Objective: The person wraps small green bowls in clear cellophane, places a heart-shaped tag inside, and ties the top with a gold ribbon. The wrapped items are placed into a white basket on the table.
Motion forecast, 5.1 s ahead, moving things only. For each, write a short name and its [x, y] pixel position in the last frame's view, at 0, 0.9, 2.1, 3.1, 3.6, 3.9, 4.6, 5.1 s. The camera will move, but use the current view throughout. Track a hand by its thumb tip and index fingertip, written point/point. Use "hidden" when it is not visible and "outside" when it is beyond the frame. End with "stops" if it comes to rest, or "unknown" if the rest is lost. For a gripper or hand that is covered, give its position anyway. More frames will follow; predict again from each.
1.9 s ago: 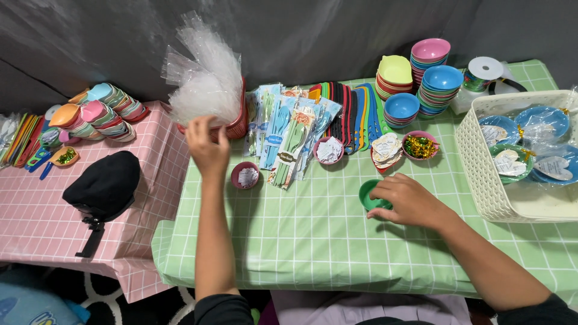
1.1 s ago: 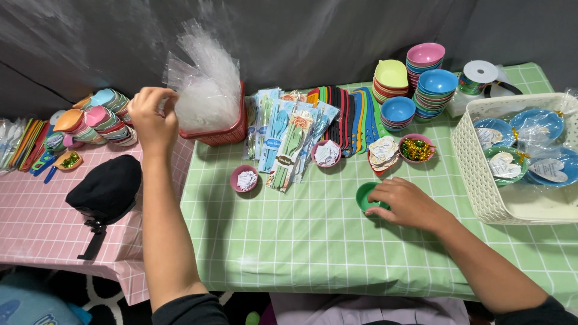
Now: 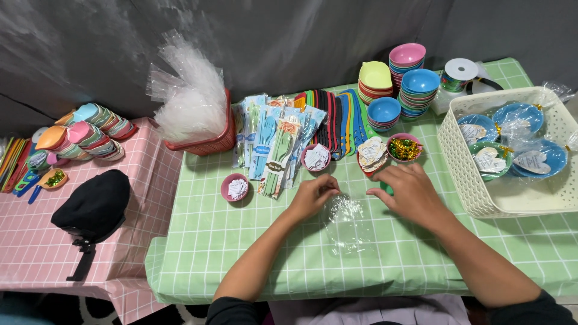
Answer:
small green bowl: [388, 186] [402, 185] [396, 186] [346, 162] [342, 165] [341, 165] [344, 177] [348, 182]
clear cellophane bag: [348, 224] [347, 224] [353, 216] [359, 205] [346, 206] [345, 206] [350, 208] [353, 217]
left hand: [339, 193]/[338, 189] [343, 199]/[336, 206] [332, 186]/[334, 188] [335, 182]/[338, 185] [329, 176]/[331, 177] [327, 175]/[329, 173] [333, 183]/[334, 162] [335, 185]/[338, 167]
right hand: [369, 193]/[374, 180] [360, 201]/[371, 207] [411, 178]/[409, 175] [359, 156]/[362, 154] [354, 163]/[349, 151] [348, 173]/[349, 149] [358, 162]/[350, 160] [373, 155]/[374, 138]

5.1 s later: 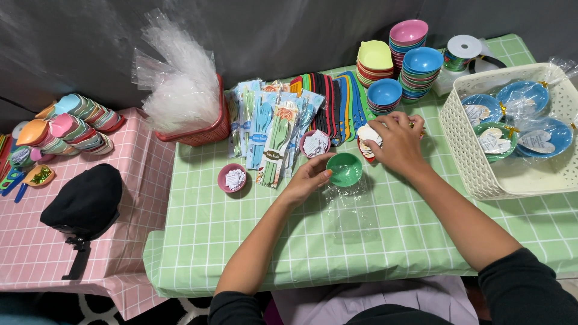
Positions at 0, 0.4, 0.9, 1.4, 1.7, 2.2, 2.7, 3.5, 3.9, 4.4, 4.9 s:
white heart-shaped tag: [369, 136] [371, 133] [340, 160] [339, 158] [339, 155] [342, 162] [344, 168] [343, 171] [343, 170] [346, 172] [347, 174]
left hand: [331, 174]/[334, 154] [329, 170]/[332, 153] [332, 169]/[332, 151] [330, 168]/[329, 150] [326, 166]/[326, 148] [326, 165]/[327, 148] [327, 168]/[324, 166] stops
right hand: [369, 141]/[370, 123] [374, 129]/[374, 122] [345, 152]/[343, 153] [346, 154]/[343, 143] [353, 164]/[344, 143] [355, 162]/[344, 149] [355, 163]/[345, 157] [354, 161]/[343, 158] [353, 161]/[344, 159] [354, 158]/[354, 161] [354, 158]/[354, 162]

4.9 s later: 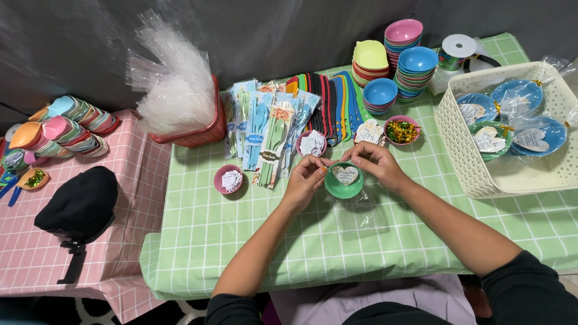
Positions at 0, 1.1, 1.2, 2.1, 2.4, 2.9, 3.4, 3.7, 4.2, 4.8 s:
small green bowl: [344, 181] [340, 184] [341, 182] [332, 163] [332, 165] [338, 157] [337, 159] [335, 158] [336, 158] [344, 167]
clear cellophane bag: [356, 200] [343, 190] [342, 187] [332, 152] [332, 154] [338, 145] [337, 145] [336, 144] [335, 142] [345, 154]
white heart-shaped tag: [345, 174] [343, 177] [343, 176] [337, 158] [338, 160] [344, 152] [342, 154] [341, 153] [341, 153] [350, 164]
left hand: [327, 166]/[322, 166] [327, 159]/[322, 159] [328, 156]/[323, 156] [323, 124]/[318, 126] [323, 126]/[317, 127] [328, 135]/[329, 123] [328, 137]/[333, 124] [326, 136]/[331, 124] [326, 136]/[332, 125] [341, 146]/[349, 137]
right hand: [352, 158]/[352, 162] [343, 161]/[343, 160] [345, 161]/[345, 159] [329, 143]/[337, 135] [331, 141]/[340, 139] [341, 129]/[351, 126] [341, 131]/[350, 134] [339, 132]/[346, 125] [359, 109]/[363, 101] [373, 103]/[348, 112]

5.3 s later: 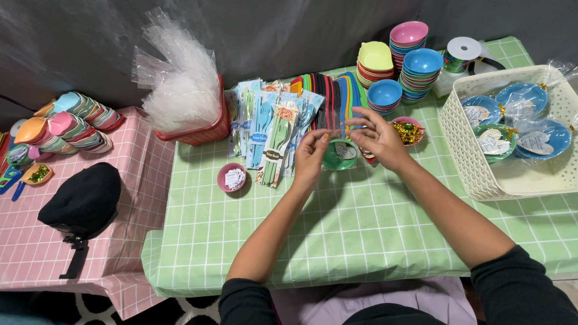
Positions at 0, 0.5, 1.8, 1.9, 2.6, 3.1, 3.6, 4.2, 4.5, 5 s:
small green bowl: [340, 155] [342, 159] [346, 161] [346, 163] [345, 168] [344, 174] [341, 179] [345, 174] [348, 173] [353, 177]
clear cellophane bag: [341, 143] [342, 144] [347, 149] [347, 150] [346, 156] [343, 163] [340, 167] [344, 162] [348, 162] [350, 167]
white heart-shaped tag: [346, 151] [347, 154] [351, 158] [350, 159] [349, 163] hidden hidden [348, 168] [349, 168] hidden
left hand: [327, 134]/[331, 128] [328, 137]/[326, 132] [344, 144]/[340, 135] [348, 146]/[343, 136] [347, 147]/[344, 143] [348, 152]/[344, 149] [348, 153]/[333, 135] [349, 149]/[314, 126] [348, 150]/[344, 145] [350, 153]/[350, 150]
right hand: [351, 135]/[354, 108] [350, 145]/[351, 123] [358, 137]/[350, 137] [356, 138]/[348, 139] [358, 142]/[345, 145] [348, 155]/[347, 162] [342, 164]/[344, 168] [351, 152]/[355, 165] [352, 149]/[349, 158] [358, 148]/[354, 156]

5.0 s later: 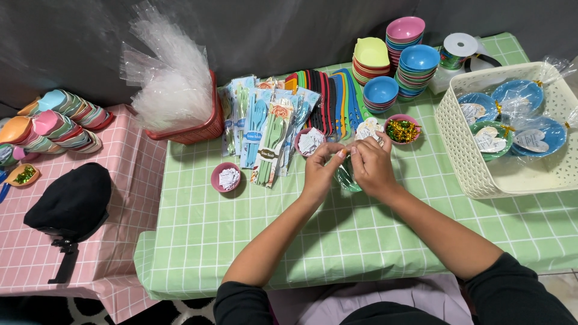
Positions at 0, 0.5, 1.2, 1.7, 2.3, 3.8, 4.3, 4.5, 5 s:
left hand: [346, 152]/[346, 150] [346, 152]/[341, 148] [350, 154]/[347, 150] [344, 152]/[345, 150] [345, 151]/[343, 148] [349, 156]/[338, 139] [339, 150]/[338, 151] [340, 150]/[338, 150] [348, 153]/[323, 137]
right hand: [354, 147]/[351, 156] [343, 162]/[345, 167] [355, 148]/[352, 158] [346, 155]/[350, 161] [351, 152]/[351, 159] [349, 157]/[350, 163] [343, 165]/[347, 174] [344, 165]/[347, 173] [353, 149]/[356, 161]

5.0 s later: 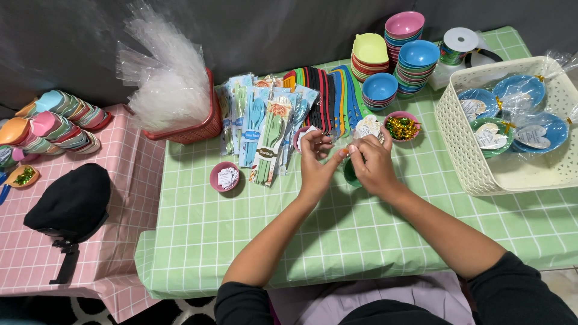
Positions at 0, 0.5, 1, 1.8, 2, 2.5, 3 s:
left hand: [347, 151]/[322, 134] [345, 149]/[345, 146] [346, 153]/[345, 150] [343, 152]/[344, 146] [343, 152]/[342, 147] [344, 156]/[343, 150] [350, 156]/[343, 138]
right hand: [352, 147]/[355, 158] [352, 145]/[353, 158] [350, 147]/[353, 158] [347, 153]/[350, 160] [345, 154]/[345, 157] [335, 167]/[344, 163] [350, 151]/[337, 153]

